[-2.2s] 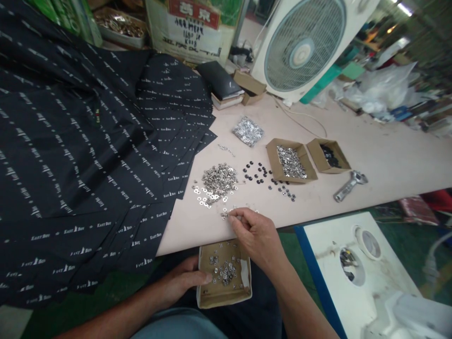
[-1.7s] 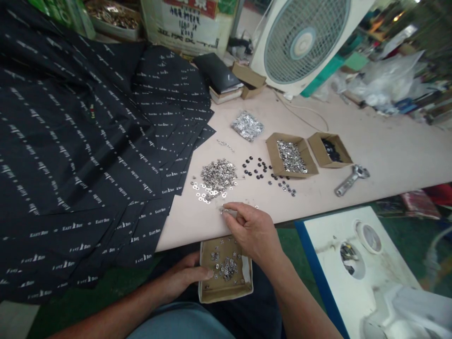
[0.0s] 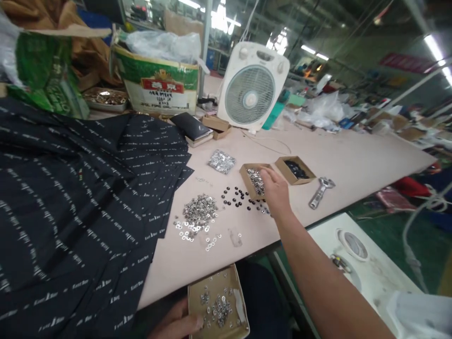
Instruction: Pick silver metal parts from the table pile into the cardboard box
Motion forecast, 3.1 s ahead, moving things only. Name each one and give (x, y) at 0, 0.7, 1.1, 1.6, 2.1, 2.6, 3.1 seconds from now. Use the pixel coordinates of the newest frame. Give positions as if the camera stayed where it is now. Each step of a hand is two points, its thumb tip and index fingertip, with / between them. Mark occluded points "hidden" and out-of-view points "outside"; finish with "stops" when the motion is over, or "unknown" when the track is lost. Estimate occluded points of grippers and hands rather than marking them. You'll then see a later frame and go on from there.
shallow cardboard box with white edges holding silver parts: (218, 303) (218, 311) (217, 311) (219, 314) (220, 312) stops
right hand: (261, 171)/(257, 172) (219, 235)/(215, 234) (232, 225)/(232, 228) (266, 185)/(264, 189) (248, 239)/(246, 239) (224, 241)/(221, 243) (212, 225)/(204, 232)

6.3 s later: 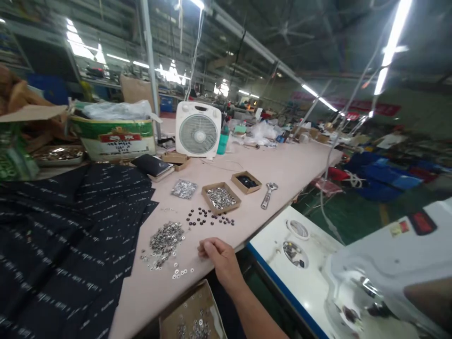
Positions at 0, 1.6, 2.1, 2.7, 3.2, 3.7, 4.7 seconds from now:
shallow cardboard box with white edges holding silver parts: hidden hidden outside (188, 337) stops

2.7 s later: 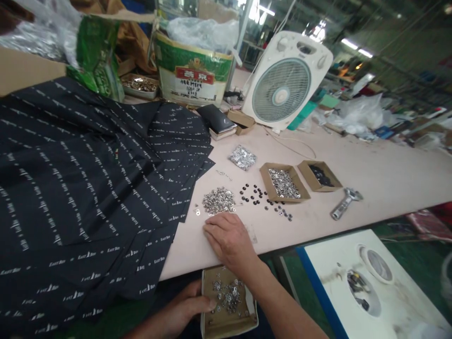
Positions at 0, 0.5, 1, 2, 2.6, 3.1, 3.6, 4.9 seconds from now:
right hand: (202, 230)/(198, 230) (241, 230)/(236, 226) (234, 243)/(232, 238) (246, 233)/(248, 236) (232, 235)/(231, 237) (247, 228)/(247, 224) (231, 230)/(230, 233) (226, 237)/(223, 237)

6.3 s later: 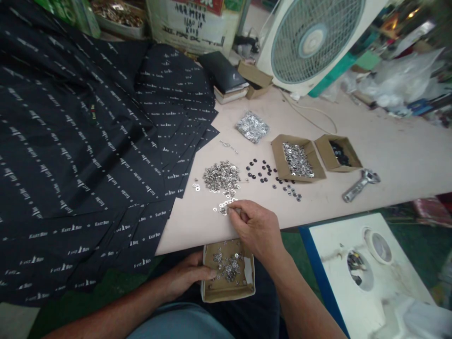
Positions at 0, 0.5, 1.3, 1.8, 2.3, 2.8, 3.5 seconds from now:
right hand: (232, 211)/(229, 211) (261, 206)/(257, 203) (247, 212)/(248, 215) (227, 216)/(225, 215) (229, 222)/(225, 222) (241, 211)/(244, 217) (227, 213)/(224, 213)

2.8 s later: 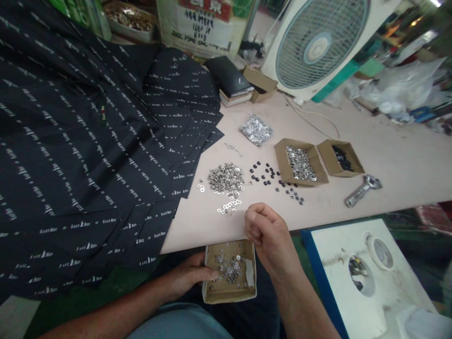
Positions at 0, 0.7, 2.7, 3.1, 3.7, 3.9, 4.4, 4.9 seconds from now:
right hand: (246, 213)/(248, 218) (230, 215)/(227, 215) (324, 174)/(321, 180) (321, 145)/(314, 149) (236, 209)/(233, 209) (239, 215)/(237, 217) (237, 213)/(231, 208) (249, 210)/(245, 214)

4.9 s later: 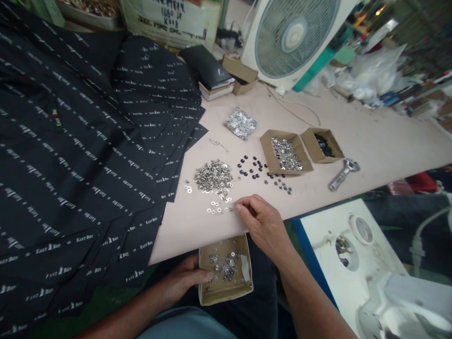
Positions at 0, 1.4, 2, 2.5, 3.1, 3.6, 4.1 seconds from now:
small round silver metal parts: hidden (226, 199) (252, 199) (230, 205) hidden hidden hidden
right hand: (240, 206)/(236, 210) (230, 203)/(226, 204) (259, 196)/(254, 195) (234, 209)/(231, 210) (324, 131)/(312, 137) (261, 190)/(247, 190) (246, 190)/(230, 191)

